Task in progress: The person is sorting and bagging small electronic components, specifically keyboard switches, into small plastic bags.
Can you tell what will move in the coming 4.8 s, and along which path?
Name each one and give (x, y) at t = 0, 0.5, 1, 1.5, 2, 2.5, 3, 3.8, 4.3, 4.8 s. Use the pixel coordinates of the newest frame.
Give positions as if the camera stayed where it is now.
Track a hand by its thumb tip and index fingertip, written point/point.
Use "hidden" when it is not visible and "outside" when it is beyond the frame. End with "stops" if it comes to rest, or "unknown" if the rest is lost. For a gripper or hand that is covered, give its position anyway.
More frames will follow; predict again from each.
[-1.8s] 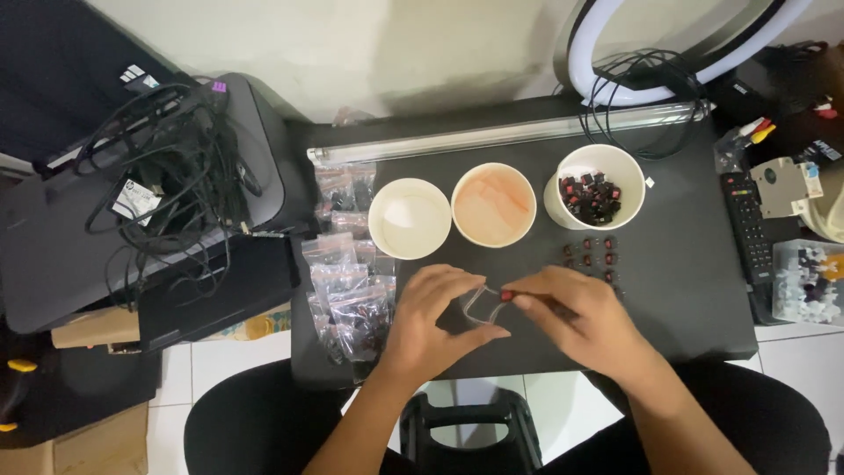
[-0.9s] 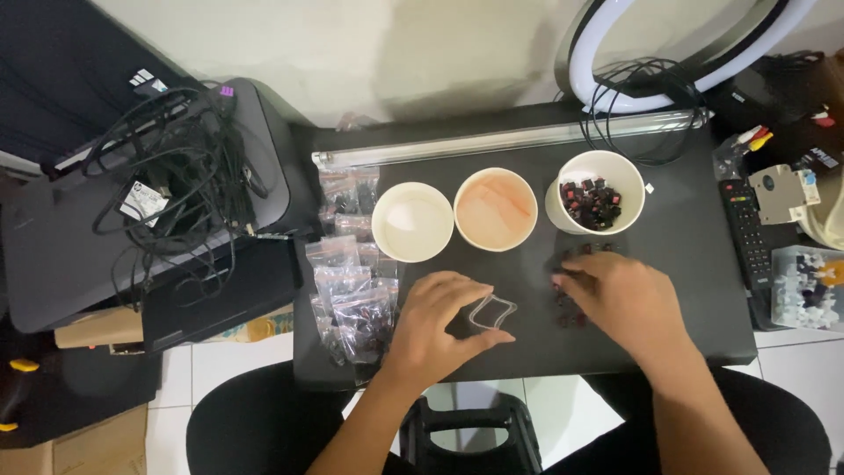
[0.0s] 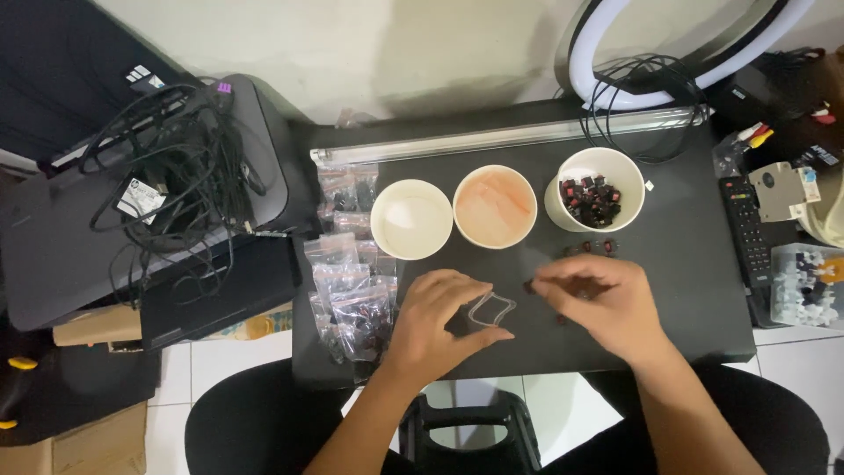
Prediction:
black and red keyboard switch: (530, 285) (508, 298) hidden hidden hidden hidden hidden hidden hidden hidden
black and red keyboard switch: hidden hidden hidden (535, 277) (509, 312) hidden hidden hidden hidden hidden
black and red keyboard switch: (561, 319) (561, 319) (561, 319) (561, 319) (561, 319) (561, 319) hidden hidden (564, 320) (536, 279)
right hand: (534, 295)/(536, 278) (514, 305)/(510, 287) (558, 288)/(561, 271) (544, 290)/(541, 274) (517, 322)/(512, 301) (566, 300)/(564, 284) (559, 304)/(553, 300) (538, 302)/(526, 290) (571, 322)/(569, 320) (552, 287)/(539, 278)

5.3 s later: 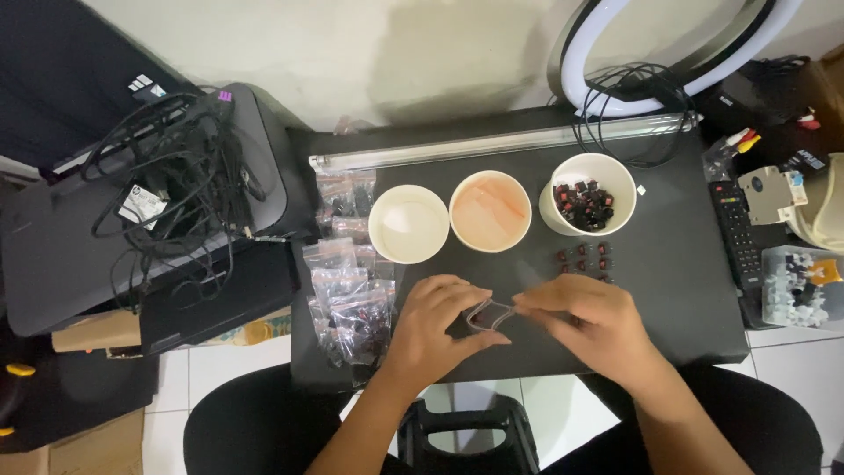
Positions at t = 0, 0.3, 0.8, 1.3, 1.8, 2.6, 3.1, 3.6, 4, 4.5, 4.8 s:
black and red keyboard switch: hidden hidden (563, 329) (525, 313) hidden hidden hidden hidden hidden hidden hidden
black and red keyboard switch: hidden hidden hidden hidden hidden (561, 302) (511, 314) hidden hidden hidden hidden
black and red keyboard switch: (563, 285) (563, 285) (563, 285) (563, 285) (563, 285) (563, 285) (563, 285) (563, 285) (552, 285) (529, 293) (496, 313)
right hand: (525, 310)/(516, 300) (556, 314)/(562, 301) (568, 341)/(565, 333) (533, 323)/(521, 306) (539, 303)/(534, 293) (571, 311)/(569, 300) (517, 333)/(509, 307) (558, 280)/(553, 267) (562, 296)/(558, 288) (534, 306)/(526, 287) (504, 327)/(493, 311)

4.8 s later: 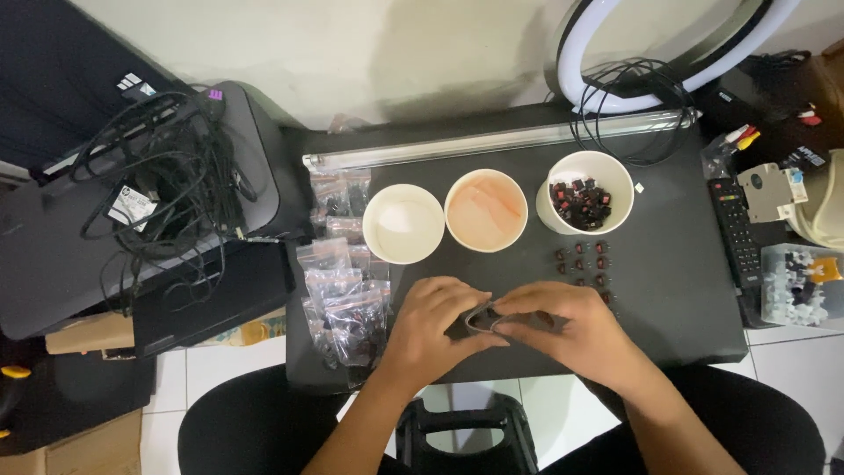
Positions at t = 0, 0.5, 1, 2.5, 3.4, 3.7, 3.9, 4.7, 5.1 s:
small clear zip bag: (483, 319) (487, 318) (488, 319) (486, 320) (481, 313) (475, 311) (474, 310) (476, 303) (474, 294)
black and red keyboard switch: (559, 253) (559, 253) (559, 253) (550, 260) (492, 307) hidden hidden hidden hidden
left hand: (502, 339)/(489, 299) (504, 342)/(489, 298) (503, 344)/(489, 298) (502, 343)/(489, 299) (500, 335)/(486, 293) (495, 332)/(477, 287) (492, 333)/(476, 287) (488, 317)/(472, 275) (463, 303)/(450, 252)
right hand: (500, 327)/(488, 312) (577, 264)/(577, 258) (561, 287)/(557, 279) (557, 266)/(561, 258) (512, 314)/(500, 301) (503, 315)/(491, 304) (498, 311)/(490, 300) (501, 301)/(498, 299) (514, 293)/(500, 287)

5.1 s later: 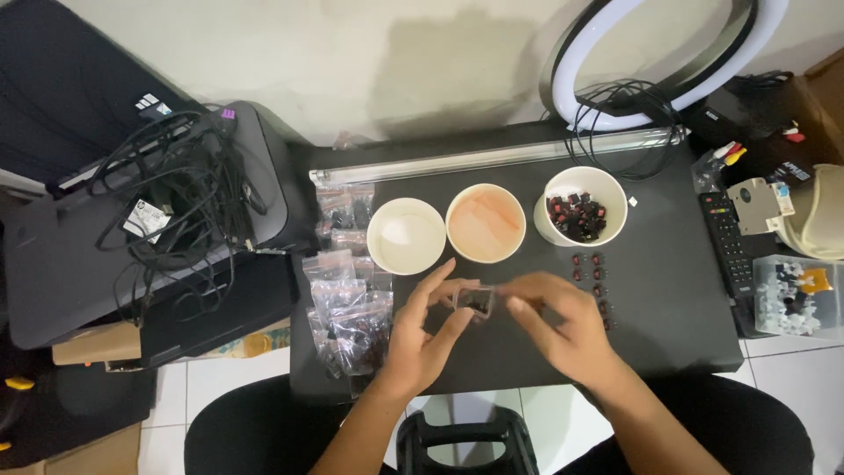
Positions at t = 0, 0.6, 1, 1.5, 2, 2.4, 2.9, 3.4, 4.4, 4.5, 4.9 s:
left hand: (465, 311)/(452, 263) (458, 301)/(460, 303) (472, 321)/(456, 282) (469, 306)/(470, 304) (471, 304)/(472, 305) (465, 298)/(466, 300) (480, 315)/(473, 298) (466, 300)/(475, 302) (478, 309)/(468, 294) (482, 316)/(468, 290) (479, 311)/(460, 288)
right hand: (513, 302)/(500, 296) (499, 301)/(501, 298) (502, 307)/(503, 307) (488, 314)/(483, 304) (491, 306)/(488, 302) (494, 305)/(496, 300) (492, 306)/(488, 306) (502, 309)/(492, 303) (481, 322)/(473, 306) (481, 320)/(473, 302) (472, 316)/(466, 299)

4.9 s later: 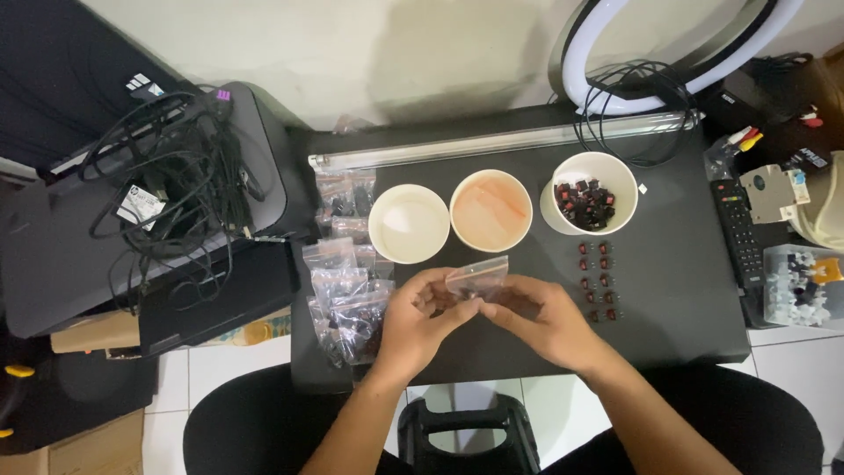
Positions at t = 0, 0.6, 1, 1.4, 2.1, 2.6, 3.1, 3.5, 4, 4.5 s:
small clear zip bag: (476, 281) (482, 276) (476, 277) (473, 277) (458, 285) (404, 296) (384, 283) stops
left hand: (484, 302)/(464, 278) (483, 307)/(463, 273) (487, 304)/(471, 285) (482, 294)/(467, 278) (459, 297)/(444, 271) (412, 300)/(395, 272) (395, 293)/(374, 263) (403, 293)/(389, 267) (404, 294)/(402, 277) (419, 293)/(411, 277)
right hand: (477, 307)/(470, 289) (491, 294)/(482, 286) (484, 308)/(476, 286) (489, 298)/(479, 284) (474, 306)/(469, 294) (437, 304)/(440, 290) (418, 296)/(422, 283) (421, 299)/(435, 269) (423, 299)/(417, 281) (433, 299)/(426, 286)

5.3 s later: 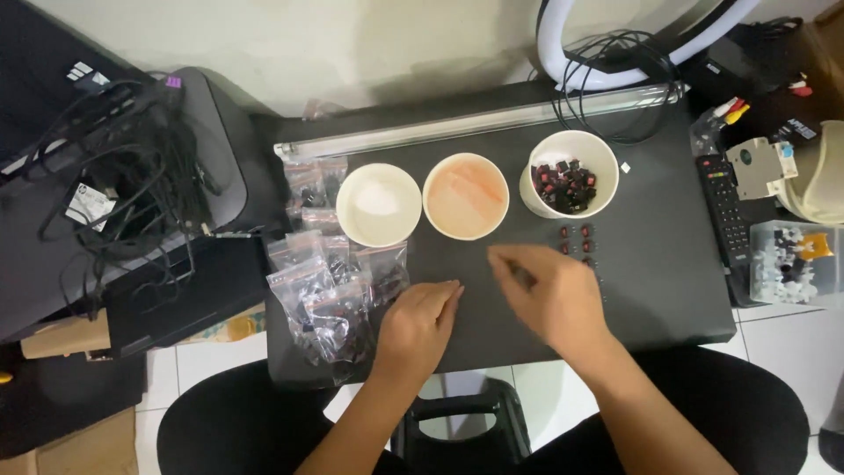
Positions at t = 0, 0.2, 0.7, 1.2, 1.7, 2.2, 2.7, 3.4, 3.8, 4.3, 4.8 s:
small clear zip bag: hidden hidden hidden (527, 217) (524, 221) hidden hidden (528, 200) (508, 283) (501, 278) (503, 299)
left hand: (459, 296)/(459, 284) (468, 300)/(467, 289) (477, 298)/(474, 299) (487, 297)/(484, 290) (492, 297)/(491, 291) (488, 300)/(488, 295) (484, 303)/(488, 296) (487, 296)/(488, 290) (492, 301)/(503, 291) (473, 282)/(469, 273) (496, 306)/(505, 297)
right hand: (492, 265)/(495, 256) (496, 222)/(506, 225) (495, 198)/(497, 193) (555, 199)/(547, 199) (549, 204)/(543, 206) (497, 188)/(504, 183) (480, 217)/(489, 232) (545, 190)/(532, 200) (546, 266)/(534, 283) (565, 274)/(533, 251) (521, 300)/(505, 302)

